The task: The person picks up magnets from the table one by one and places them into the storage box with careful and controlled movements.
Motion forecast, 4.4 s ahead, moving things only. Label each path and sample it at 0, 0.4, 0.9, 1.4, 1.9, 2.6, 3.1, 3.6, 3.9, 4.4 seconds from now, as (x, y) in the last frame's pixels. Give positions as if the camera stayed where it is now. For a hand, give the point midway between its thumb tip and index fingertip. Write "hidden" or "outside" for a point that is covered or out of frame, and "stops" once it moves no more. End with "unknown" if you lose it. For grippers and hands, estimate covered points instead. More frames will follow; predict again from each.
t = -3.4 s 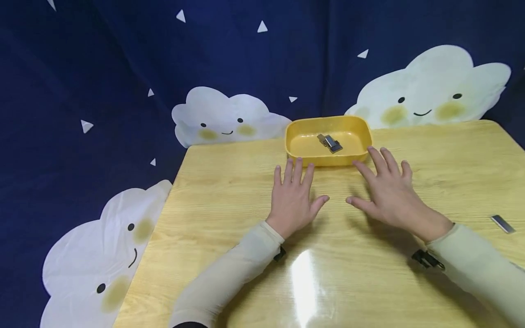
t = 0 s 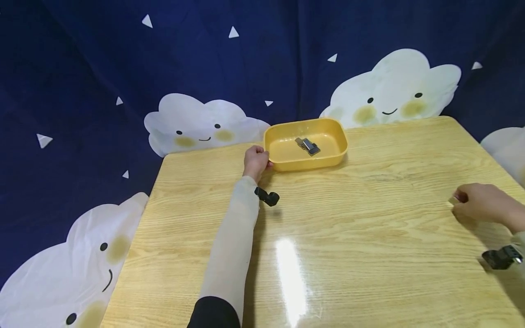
flat silver bar magnet: (453, 200) (428, 176) (387, 158) (351, 145) (331, 142) (314, 147) (310, 147) hidden hidden hidden
right hand: (460, 204) (432, 179) (391, 158) (353, 144) (333, 142) (320, 144) (319, 144) (322, 143) (327, 139) (345, 133)

